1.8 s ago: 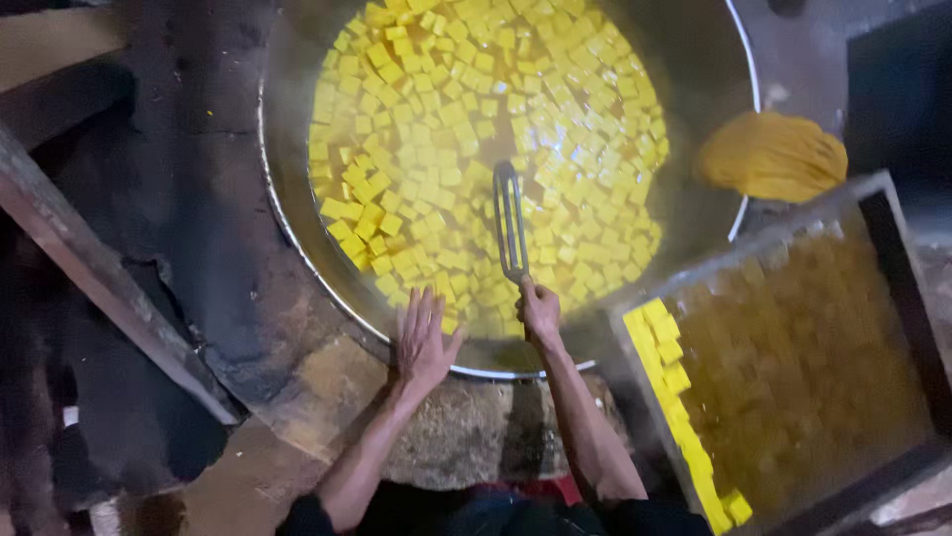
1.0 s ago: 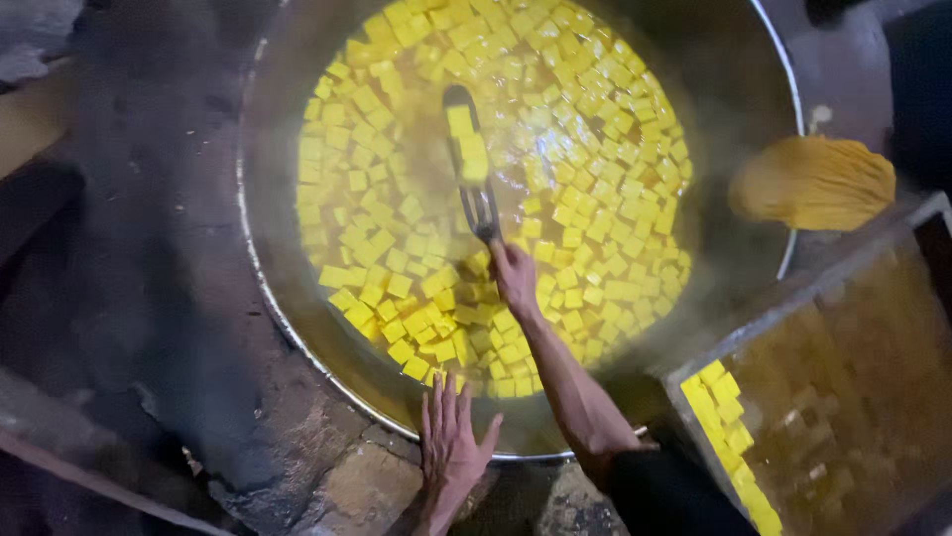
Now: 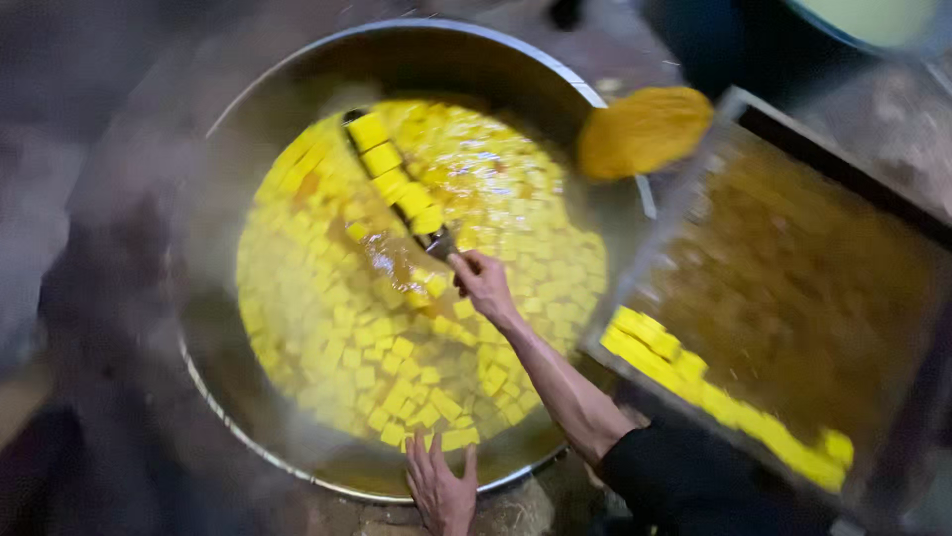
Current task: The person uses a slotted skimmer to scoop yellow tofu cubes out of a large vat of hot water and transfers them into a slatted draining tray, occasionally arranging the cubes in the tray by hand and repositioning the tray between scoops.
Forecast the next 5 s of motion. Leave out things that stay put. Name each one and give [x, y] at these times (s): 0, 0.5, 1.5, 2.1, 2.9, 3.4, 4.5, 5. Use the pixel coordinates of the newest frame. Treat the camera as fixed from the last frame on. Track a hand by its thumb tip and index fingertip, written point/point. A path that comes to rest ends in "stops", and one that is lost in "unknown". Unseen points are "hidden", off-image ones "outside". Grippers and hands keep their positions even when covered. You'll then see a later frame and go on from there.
long dark slotted skimmer: [405, 191] [713, 329] [766, 417] [908, 438] [479, 323] [479, 320] [729, 392] [946, 515]
scoop of yellow tofu cubes: [396, 174] [704, 315] [697, 391] hidden hidden hidden hidden hidden
scoop of yellow tofu cubes: hidden hidden hidden hidden hidden hidden [696, 343] [925, 456]
left hand: [471, 448]/[434, 431] [442, 468]/[420, 456] [675, 374]/[658, 334] [768, 427]/[766, 400] [490, 444]/[457, 431] [507, 449]/[467, 428] [481, 459]/[463, 452] [821, 470]/[827, 449]
right hand: [452, 257]/[451, 267] [801, 410]/[796, 401] [813, 466]/[824, 453] [934, 532]/[951, 524] [533, 363]/[542, 380] [499, 333]/[518, 343] [800, 483]/[796, 471] outside

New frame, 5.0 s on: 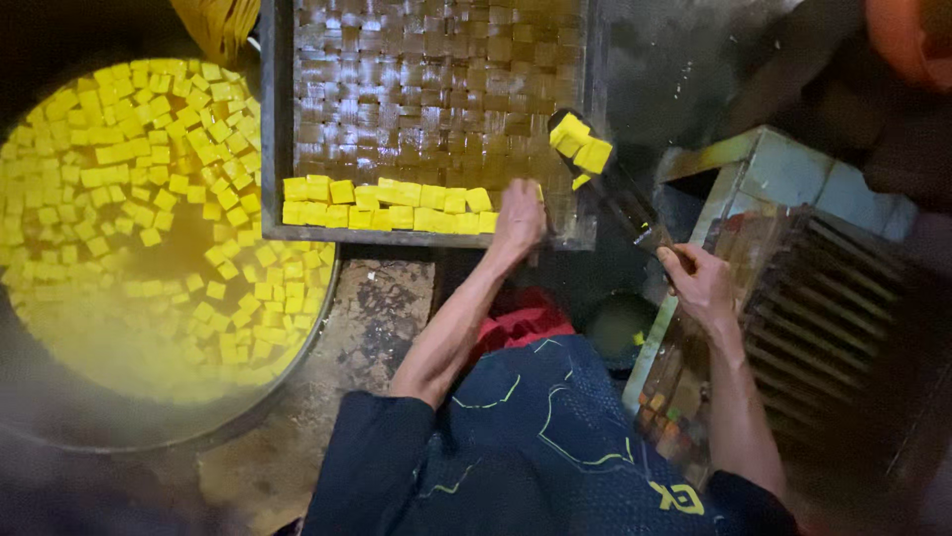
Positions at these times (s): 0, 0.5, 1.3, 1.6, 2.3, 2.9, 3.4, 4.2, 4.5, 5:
long dark slotted skimmer: [614, 186] [583, 186] [609, 186] [611, 184] [226, 258] [186, 252] [179, 258] [205, 231] [207, 229] [141, 211]
scoop of yellow tofu cubes: [582, 146] [504, 182] [537, 195] [530, 194] hidden hidden hidden hidden hidden hidden
scoop of yellow tofu cubes: hidden hidden hidden hidden hidden [158, 258] [166, 258] [200, 229] [199, 228] [126, 206]
left hand: [538, 206]/[537, 184] [481, 204]/[452, 173] [501, 192]/[507, 165] [408, 235]/[402, 215] [283, 326]/[257, 329] [291, 329]/[280, 334] stops
right hand: [661, 251]/[666, 252] [643, 222]/[660, 208] [671, 225]/[696, 216] [663, 227]/[679, 211] [267, 258]/[298, 265] [203, 257]/[232, 248] [222, 263]/[245, 261] [233, 245]/[260, 247] [240, 246]/[264, 252] [169, 225]/[199, 234]

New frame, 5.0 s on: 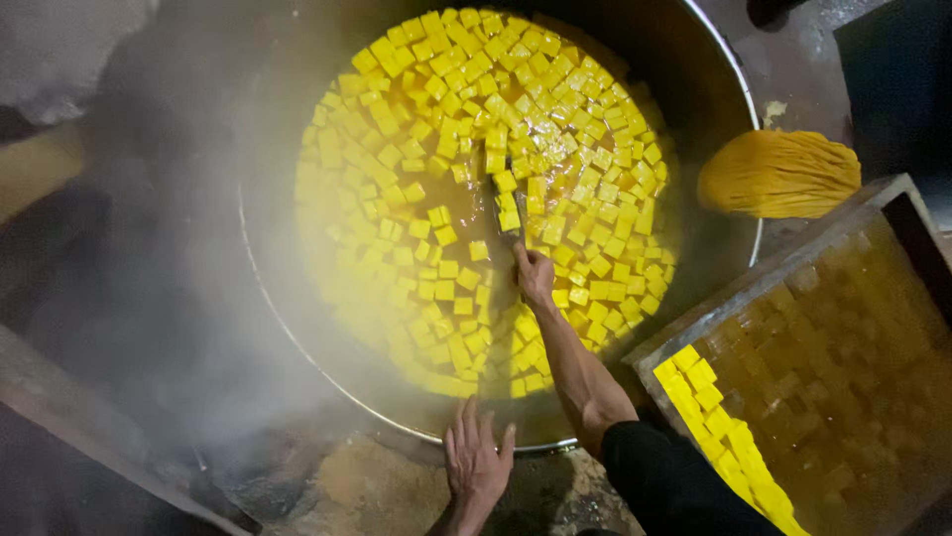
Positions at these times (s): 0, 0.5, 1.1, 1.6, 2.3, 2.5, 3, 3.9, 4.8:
long dark slotted skimmer: [506, 201] [597, 147] [757, 413] [737, 419] [750, 444] [781, 376] [519, 261] [495, 234] [434, 211]
scoop of yellow tofu cubes: [503, 186] [597, 121] [760, 385] [711, 399] hidden hidden hidden hidden hidden
left hand: [509, 430]/[486, 414] [500, 407]/[478, 394] [502, 413]/[493, 400] [654, 376]/[661, 358] [598, 399]/[618, 371] [490, 408]/[480, 380] [496, 415]/[469, 388] [505, 414]/[477, 382] [504, 421]/[481, 393]
right hand: [513, 236]/[513, 258] [613, 234]/[597, 251] [801, 490]/[798, 483] [761, 505]/[777, 493] outside/[800, 524] [771, 485]/[775, 470] [529, 291]/[534, 316] [522, 284]/[534, 299] [474, 243]/[483, 245]

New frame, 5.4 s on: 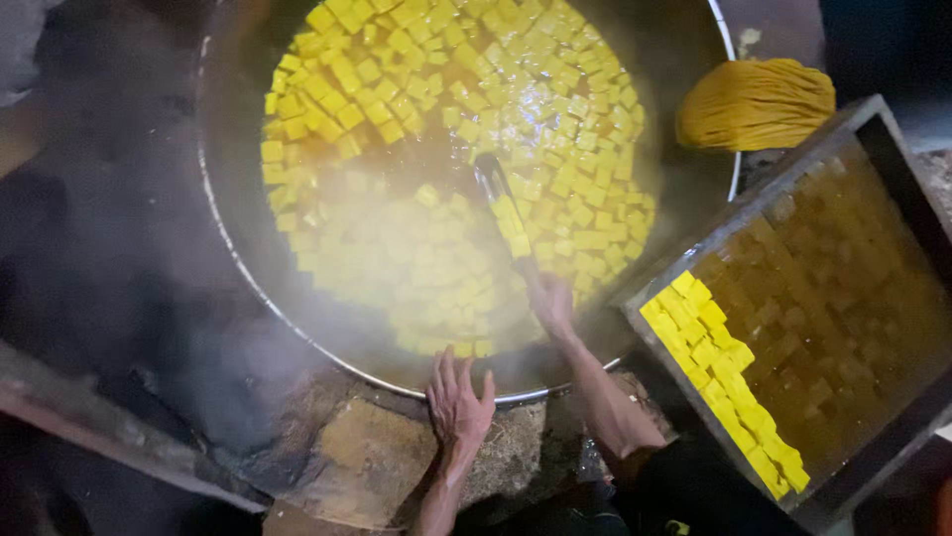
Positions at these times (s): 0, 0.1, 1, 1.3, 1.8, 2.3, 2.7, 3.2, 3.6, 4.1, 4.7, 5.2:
long dark slotted skimmer: [509, 217] [518, 229] [580, 102] [723, 267] [758, 409] [797, 429] [827, 403] [520, 247] [486, 201] [525, 193] [825, 495] [863, 523]
scoop of yellow tofu cubes: [512, 226] [521, 235] [577, 78] [728, 257] [770, 407] [754, 408] hidden hidden hidden hidden hidden hidden
scoop of yellow tofu cubes: hidden hidden hidden hidden hidden hidden hidden hidden hidden [507, 163] [823, 466] [783, 463]
left hand: [490, 375]/[467, 357] [490, 377]/[467, 356] [468, 372]/[448, 358] [448, 371]/[434, 353] [630, 360]/[634, 345] [724, 375]/[728, 358] [559, 363]/[554, 342] [493, 365]/[464, 345] [503, 384]/[477, 364] [479, 378]/[456, 363] [563, 371]/[561, 354] [771, 471]/[798, 453]
right hand: [526, 268]/[529, 282] [530, 274]/[534, 290] [576, 209]/[563, 222] [749, 371]/[743, 366] [787, 483]/[795, 478] [813, 513]/[830, 511] [815, 495]/[830, 488] [541, 282]/[541, 302] [501, 226]/[514, 239] [581, 275]/[570, 284] outside outside

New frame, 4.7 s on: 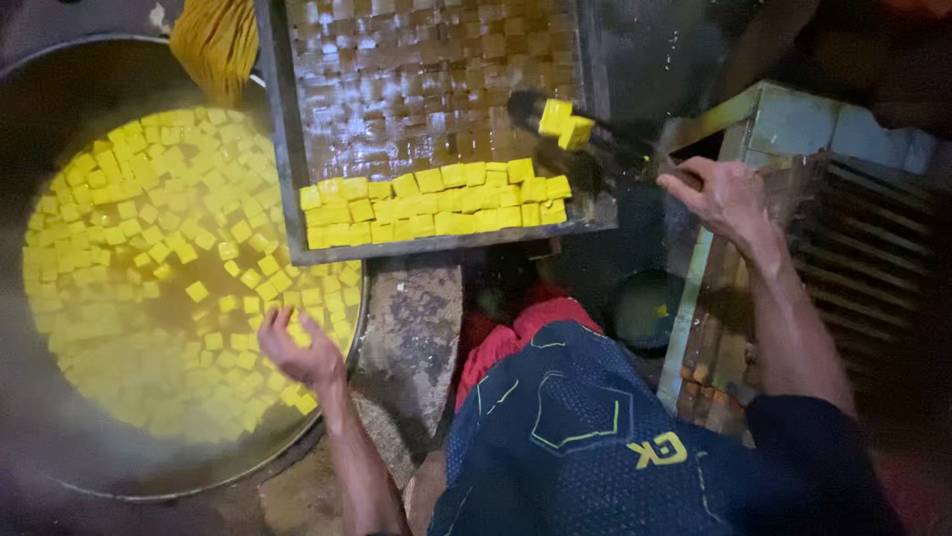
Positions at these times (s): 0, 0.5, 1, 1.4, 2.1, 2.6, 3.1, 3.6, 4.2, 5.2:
long dark slotted skimmer: [593, 138] [644, 116] [650, 138] [436, 84] [258, 262] [251, 257] [245, 252] [170, 274] [324, 142] [392, 86]
scoop of yellow tofu cubes: [565, 125] [547, 159] hidden hidden hidden hidden hidden hidden hidden hidden
scoop of yellow tofu cubes: hidden hidden hidden hidden hidden hidden [231, 255] [137, 278] [303, 141] [352, 151]
left hand: [304, 316]/[288, 311] [550, 173]/[543, 141] [548, 186]/[558, 155] [386, 252]/[370, 243] [337, 360]/[315, 367] [345, 365]/[326, 370] [339, 362]/[323, 369] [338, 365]/[323, 372] [325, 382]/[310, 385] [321, 160]/[315, 139]
right hand: [661, 181]/[678, 177] [695, 176]/[708, 169] [701, 203]/[708, 202] [524, 145]/[519, 153] [289, 273]/[315, 282] [208, 262]/[226, 265] [284, 263]/[310, 265] [216, 273]/[238, 275] [408, 155]/[420, 150] [465, 131]/[470, 118]

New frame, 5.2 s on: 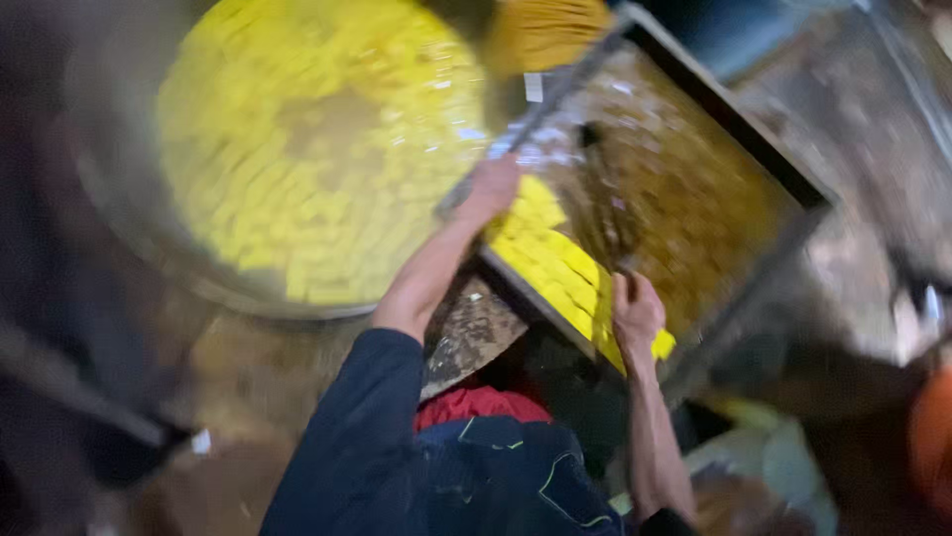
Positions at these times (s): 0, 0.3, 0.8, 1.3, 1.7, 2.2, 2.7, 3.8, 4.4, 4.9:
long dark slotted skimmer: [607, 201] [457, 129] [373, 200] [279, 132] [341, 144] [329, 79] [402, 64] [684, 290] [665, 304] [650, 248]
scoop of yellow tofu cubes: [538, 204] [526, 188] [526, 188] [526, 188] [526, 188] [526, 188] [526, 188] [526, 188] [526, 188] hidden
scoop of yellow tofu cubes: hidden hidden hidden [265, 116] [347, 148] [332, 76] [402, 50] [598, 264] stops
left hand: [511, 184]/[520, 168] [406, 238]/[395, 224] [341, 289]/[317, 275] [341, 293]/[318, 279] [343, 297]/[322, 286] [344, 305]/[320, 292] [330, 310]/[309, 300] [513, 259]/[512, 240] [560, 259]/[567, 236] [353, 278]/[345, 263]
right hand: [619, 276]/[629, 270] [482, 220]/[477, 234] [394, 223]/[413, 232] [314, 161]/[329, 177] [366, 188]/[376, 207] [328, 125]/[334, 134] [435, 145]/[433, 172] [707, 355]/[724, 352] [685, 373]/[702, 374] [678, 324]/[688, 319]

